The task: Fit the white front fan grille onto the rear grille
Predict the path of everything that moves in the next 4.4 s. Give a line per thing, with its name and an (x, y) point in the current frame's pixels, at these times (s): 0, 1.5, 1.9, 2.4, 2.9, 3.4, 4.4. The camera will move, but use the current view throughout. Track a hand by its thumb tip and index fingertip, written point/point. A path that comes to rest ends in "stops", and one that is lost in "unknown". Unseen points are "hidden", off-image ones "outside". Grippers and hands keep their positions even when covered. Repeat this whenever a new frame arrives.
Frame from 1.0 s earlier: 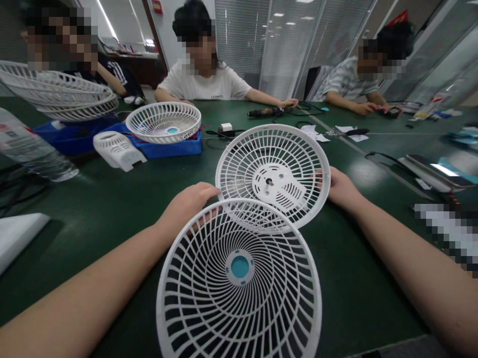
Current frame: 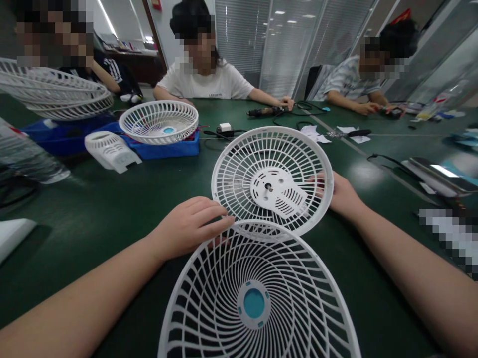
left hand: (225, 236)/(231, 222) (226, 233)/(230, 232) (228, 237)/(228, 231) (228, 243)/(224, 222) (227, 241)/(224, 220) (225, 237)/(226, 219) (227, 236)/(229, 218)
right hand: (310, 191)/(307, 184) (330, 184)/(324, 174) (326, 189)/(329, 170) (324, 191)/(330, 174) (322, 192)/(340, 172) (327, 186)/(345, 163) (331, 182)/(354, 167)

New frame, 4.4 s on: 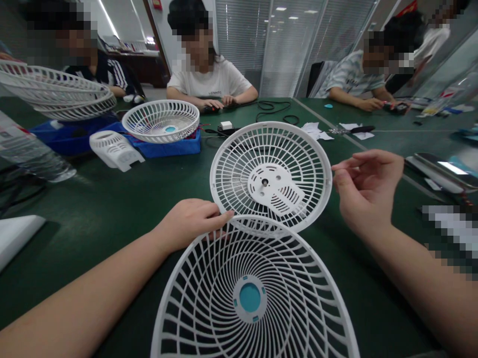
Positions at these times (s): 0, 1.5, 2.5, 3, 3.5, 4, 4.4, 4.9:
white hinged fan grille pair with blue cap: (261, 229) (262, 228) (261, 229) (260, 227) (261, 228) (266, 199) (271, 178) (273, 181)
right hand: (333, 177)/(356, 161) (334, 173)/(355, 163) (335, 175)/(354, 162) (334, 174)/(352, 163) (333, 175)/(351, 163) (345, 184)/(340, 155) (312, 205)/(332, 152) (316, 206)/(328, 156)

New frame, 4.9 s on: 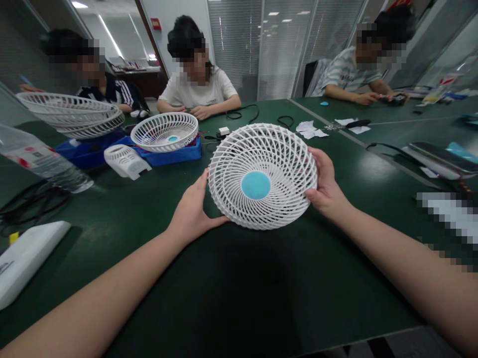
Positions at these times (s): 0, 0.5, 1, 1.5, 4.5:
white hinged fan grille pair with blue cap: (262, 178) (263, 177) (264, 179) (263, 179) (375, 134)
left hand: (226, 216)/(209, 168) (222, 213)/(210, 168) (224, 215)/(207, 167) (224, 214)/(209, 169) (212, 196)/(216, 191)
right hand: (301, 197)/(309, 152) (312, 192)/(313, 155) (309, 192)/(318, 153) (317, 173)/(305, 154) (370, 160)/(420, 158)

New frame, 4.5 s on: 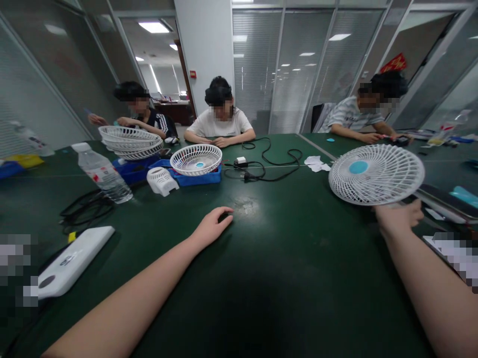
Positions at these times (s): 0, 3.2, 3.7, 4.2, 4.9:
white hinged fan grille pair with blue cap: hidden (349, 183) (294, 196) (268, 238) (270, 237)
left hand: (233, 218)/(235, 213) (234, 230)/(239, 218) (219, 205)/(221, 196) (233, 225)/(237, 219) (242, 242)/(253, 232)
right hand: (373, 198)/(419, 199) (365, 196)/(378, 181) (307, 207)/(307, 190) unknown

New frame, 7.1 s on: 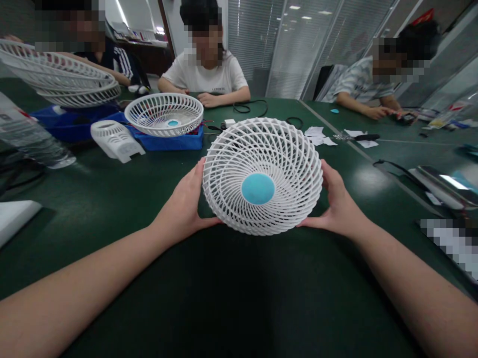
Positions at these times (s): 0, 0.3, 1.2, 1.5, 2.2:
right hand: (298, 224)/(323, 162) (296, 225)/(323, 164) (299, 230)/(321, 174) (300, 231)/(319, 177) (293, 216)/(287, 182)

